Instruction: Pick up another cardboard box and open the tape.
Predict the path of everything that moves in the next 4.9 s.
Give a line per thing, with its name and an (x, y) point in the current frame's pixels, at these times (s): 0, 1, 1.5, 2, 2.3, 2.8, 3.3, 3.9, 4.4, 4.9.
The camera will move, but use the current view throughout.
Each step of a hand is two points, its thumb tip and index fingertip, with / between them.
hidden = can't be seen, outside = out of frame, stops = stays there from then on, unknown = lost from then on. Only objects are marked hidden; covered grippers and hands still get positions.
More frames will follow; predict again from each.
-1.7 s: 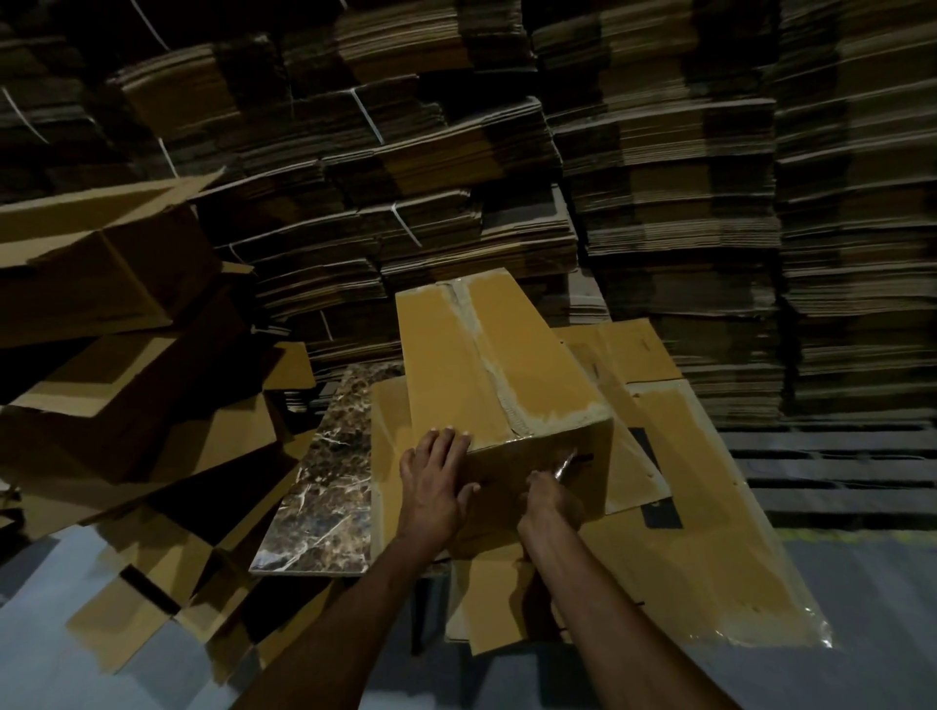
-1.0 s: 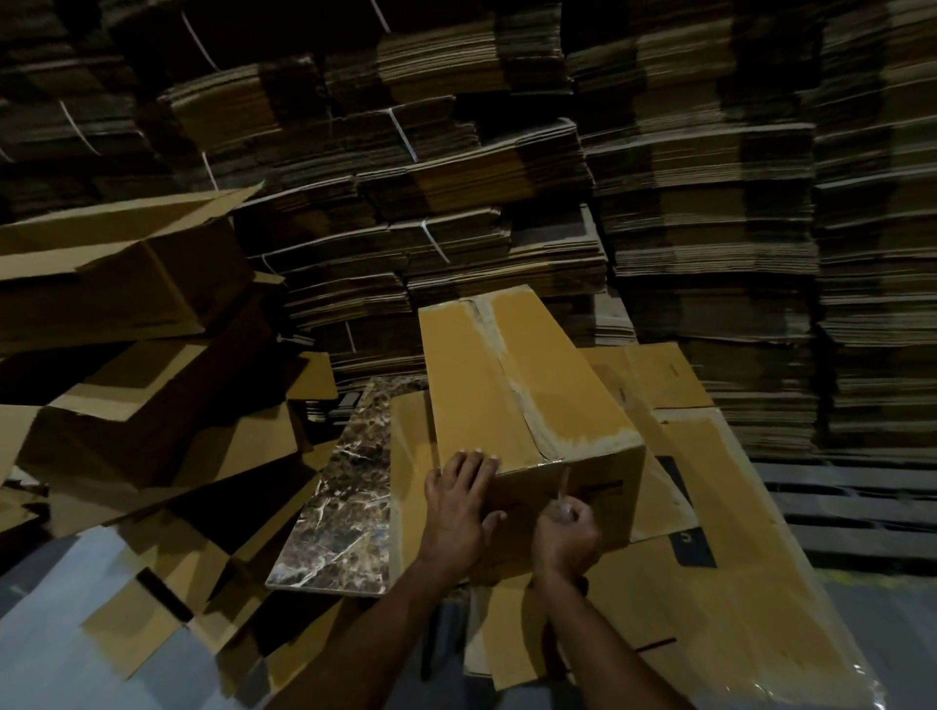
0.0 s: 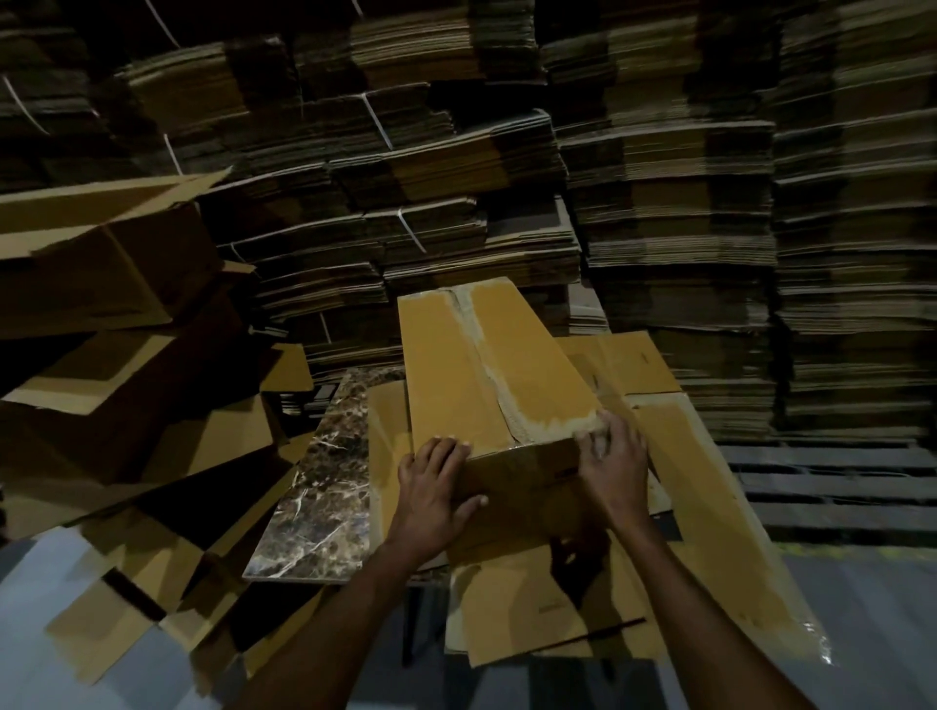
brown cardboard box with black label: (498, 417) (473, 427) (469, 421) (486, 417) (482, 412) (472, 427) (461, 428) (499, 437) (507, 438) (509, 442)
left hand: (485, 494)/(467, 446) (466, 431)/(391, 459) (413, 442)/(360, 420) (370, 441)/(359, 448) (361, 440)/(361, 457) (320, 390)/(310, 403) (499, 417)/(493, 411) (588, 522)/(588, 516) (589, 512)/(592, 508) (599, 508)/(607, 505)
right hand: (576, 434)/(597, 415) (519, 385)/(521, 417) (532, 349)/(542, 323) (620, 283)/(616, 312) (601, 325)/(602, 330) (620, 387)/(635, 398) (609, 457)/(624, 466) (611, 456)/(607, 440) stops

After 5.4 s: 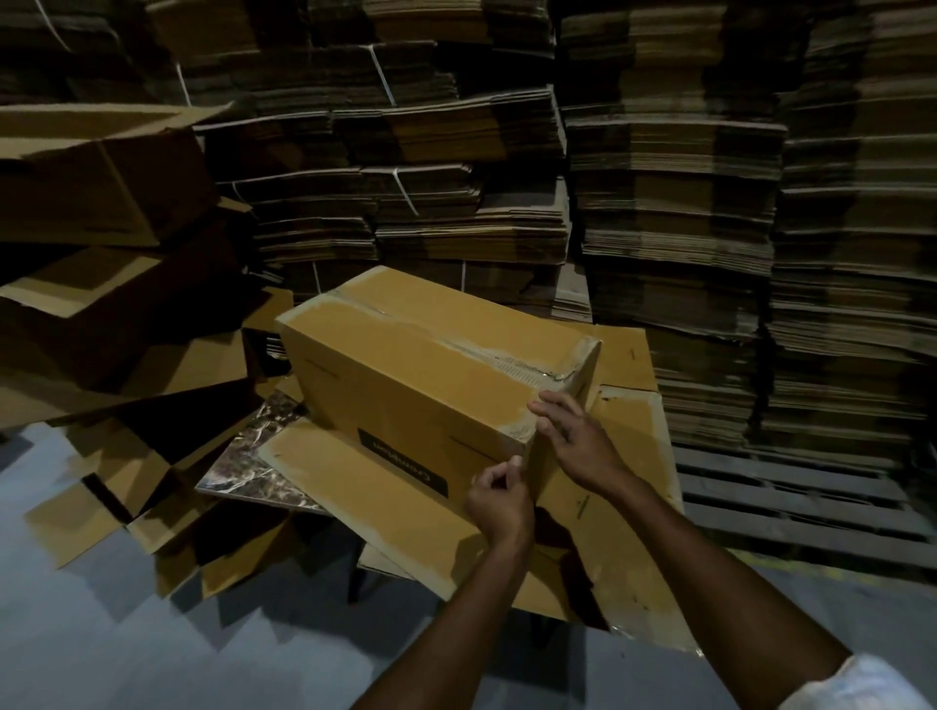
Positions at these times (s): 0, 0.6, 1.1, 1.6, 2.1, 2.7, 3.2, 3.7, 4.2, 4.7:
brown cardboard box with black label: (435, 392) (436, 392) (433, 395) (425, 397) (419, 390) (426, 392) (426, 389) (422, 400) (431, 411) (424, 412)
strip of clear packing tape: (537, 388) (540, 396) (551, 434) (605, 396) (501, 403) (587, 428) (551, 396) (452, 414) (447, 395) (480, 370)
left hand: (513, 457)/(520, 467) (526, 433)/(529, 451) (524, 466)/(508, 441) (388, 456)/(377, 436) (468, 443)/(446, 407) (459, 436)/(449, 420) (456, 423)/(453, 423) (409, 362)/(415, 378) (447, 389)/(452, 390) (401, 459)/(393, 429)
right hand: (540, 418)/(528, 403) (533, 462)/(530, 400) (546, 402)/(529, 414) (619, 358)/(605, 382) (499, 402)/(520, 402) (603, 409)/(589, 413) (527, 397)/(552, 383) (457, 431)/(485, 416) (447, 385)/(453, 379) (474, 360)/(474, 366)

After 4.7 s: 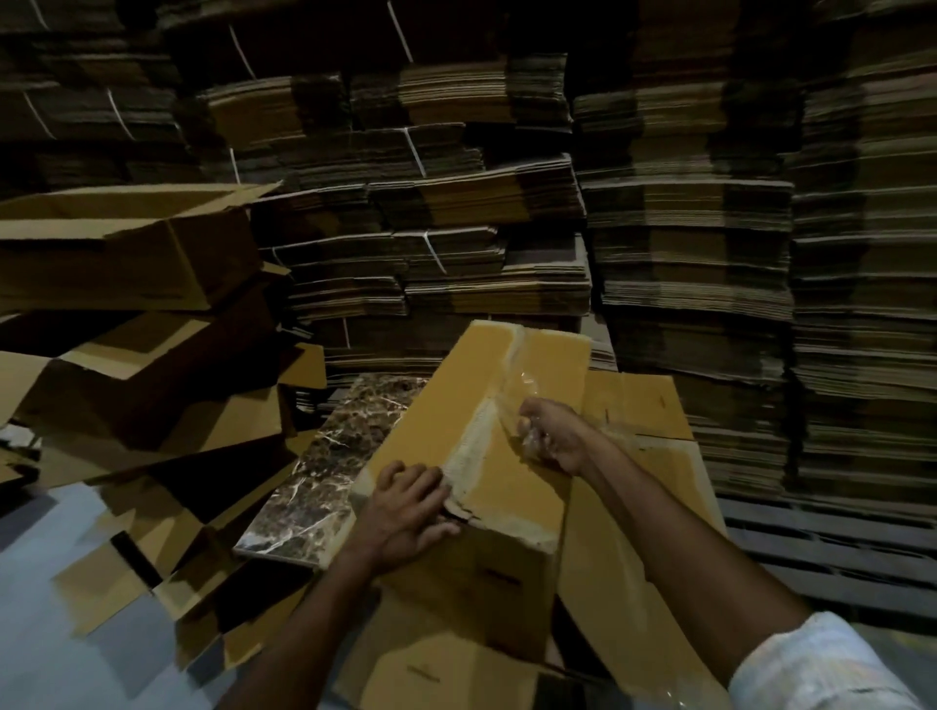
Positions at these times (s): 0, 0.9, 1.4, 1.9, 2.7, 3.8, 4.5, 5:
brown cardboard box with black label: (476, 468) (512, 461) (502, 479) (505, 476) (484, 468) (496, 467) (514, 458) (506, 465)
strip of clear packing tape: (527, 425) (572, 419) (580, 429) (575, 425) (718, 442) (671, 496) (691, 568) (642, 577)
left hand: (457, 517)/(444, 486) (496, 537)/(492, 436) (495, 511)/(490, 421) (535, 520)/(510, 432) (497, 505)/(487, 419) (578, 518)/(564, 446) (578, 505)/(556, 445) (629, 536)/(644, 553)
right hand: (523, 415)/(524, 421) (581, 433)/(588, 432) (585, 405)/(589, 417) (512, 431)/(507, 413) (747, 413)/(754, 416) (680, 488)/(664, 486) (693, 568)/(690, 584) (616, 624)/(642, 569)

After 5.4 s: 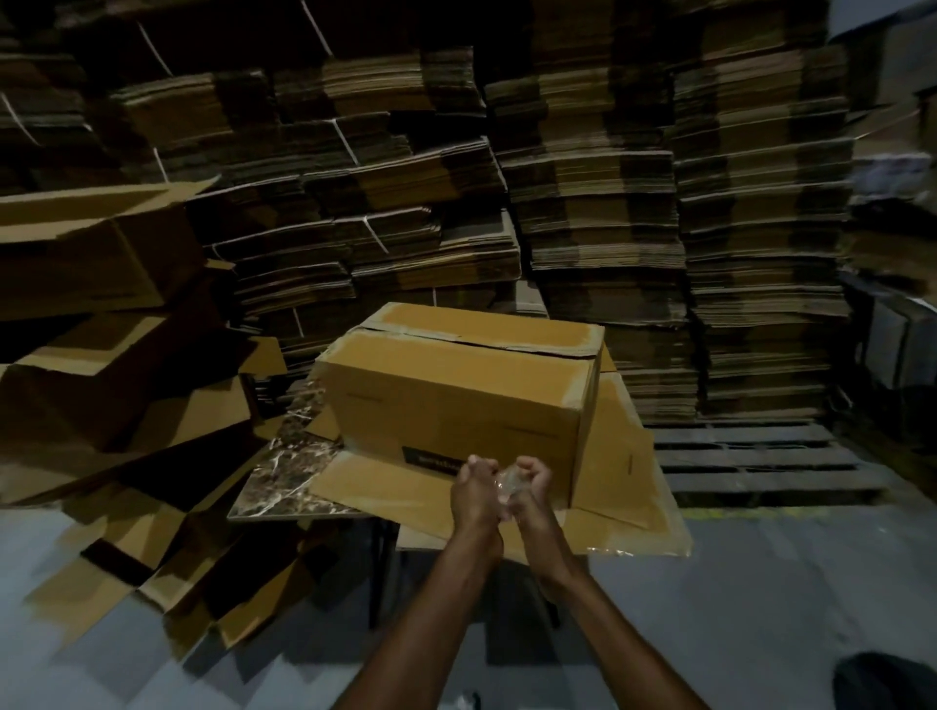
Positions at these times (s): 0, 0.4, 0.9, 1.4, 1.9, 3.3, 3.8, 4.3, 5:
strip of clear packing tape: (509, 486) (459, 536) (411, 561) (430, 541) (373, 589) hidden (364, 600) (428, 603) (508, 606)
left hand: (473, 458)/(498, 467) (453, 515)/(467, 521) (397, 543)/(400, 531) (406, 521)/(429, 504) (353, 527)/(387, 535) unknown
right hand: (497, 493)/(512, 457) (446, 546)/(461, 501) (426, 561)/(427, 551) (430, 477)/(450, 453) (361, 590)/(354, 540) unknown

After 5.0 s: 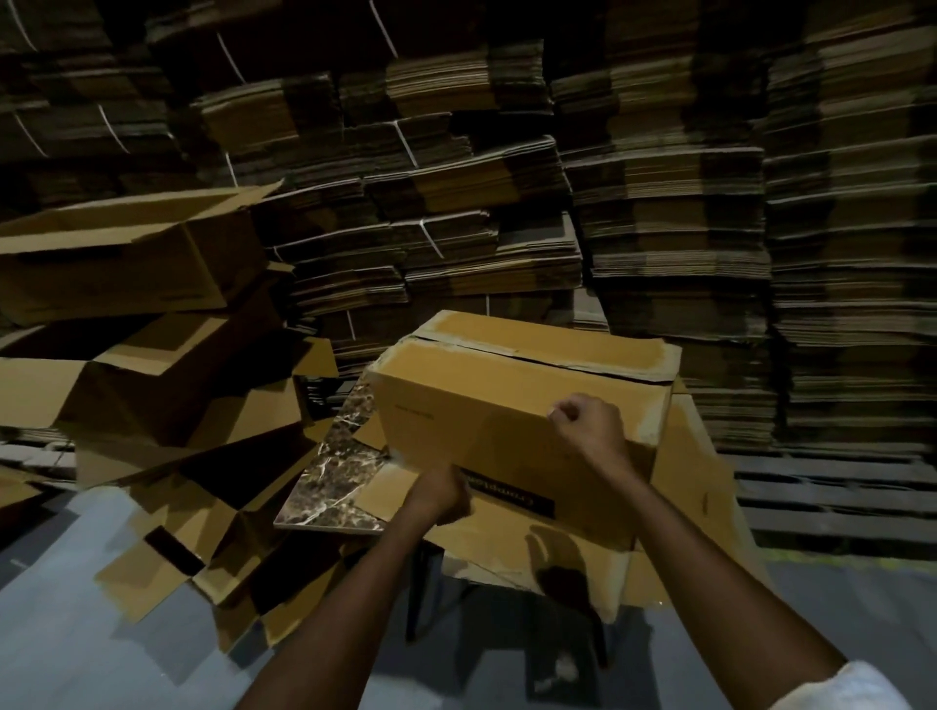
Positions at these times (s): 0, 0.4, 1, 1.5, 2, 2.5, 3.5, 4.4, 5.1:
brown cardboard box with black label: (520, 422) (519, 417) (537, 425) (531, 429) (541, 431) (546, 428) (546, 432) (537, 450) (488, 446)
left hand: (468, 504)/(459, 509) (552, 410)/(504, 413) (521, 408)/(476, 408) (431, 365)/(462, 376) (484, 443)/(472, 428) (526, 483)/(528, 436) (580, 432)/(543, 438) (558, 502)/(555, 505) (433, 501)/(460, 485)
right hand: (552, 410)/(551, 410) (616, 395)/(636, 392) (590, 409)/(633, 416) (523, 391)/(496, 415) (529, 467)/(541, 451) (577, 406)/(600, 392) (667, 365)/(666, 377) (700, 480)/(661, 429) (558, 491)/(528, 476)

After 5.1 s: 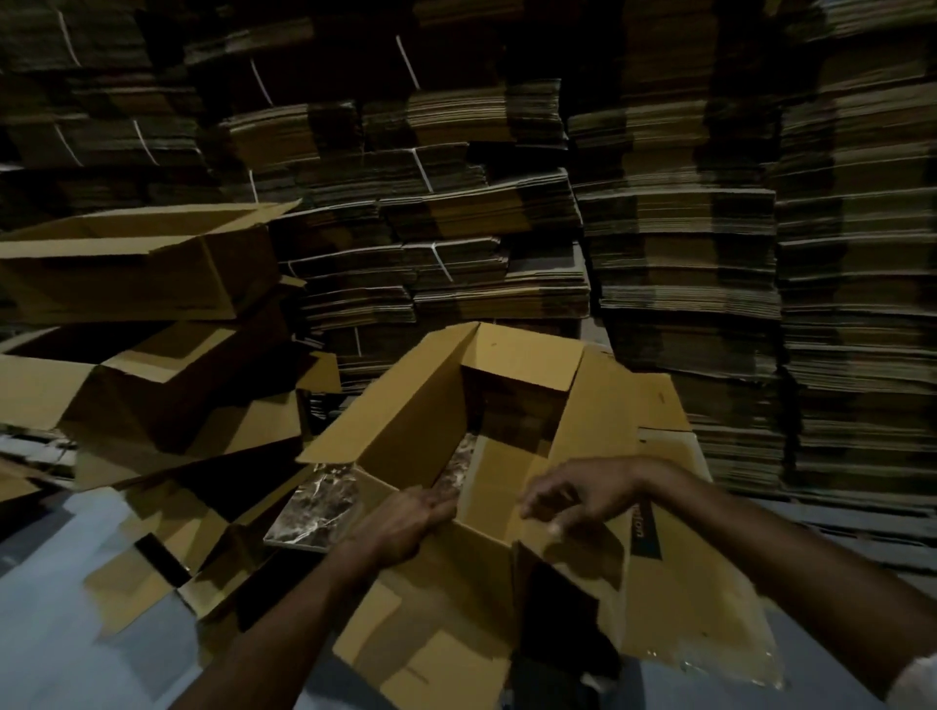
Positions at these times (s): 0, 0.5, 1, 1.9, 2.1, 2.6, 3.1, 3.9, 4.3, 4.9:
brown cardboard box with black label: (483, 476) (537, 467) (549, 465) (561, 470) (560, 470) (516, 448) (472, 440) (511, 420) (641, 479) (683, 460)
left hand: (422, 531)/(452, 516) (447, 457)/(456, 461) (459, 538)/(465, 490) (390, 520)/(395, 497) (410, 507)/(406, 490) (486, 305)/(488, 332) (501, 309)/(500, 308) (462, 372)/(468, 375) (446, 383)/(468, 422) (504, 452)/(478, 453)
right hand: (550, 531)/(521, 513) (542, 475)/(539, 471) (579, 454)/(599, 457) (703, 430)/(734, 452) (724, 461)/(732, 473) (699, 453)/(696, 427) (602, 482)/(638, 444) (669, 445)/(666, 455) (730, 508)/(735, 496) (903, 352)/(869, 337)

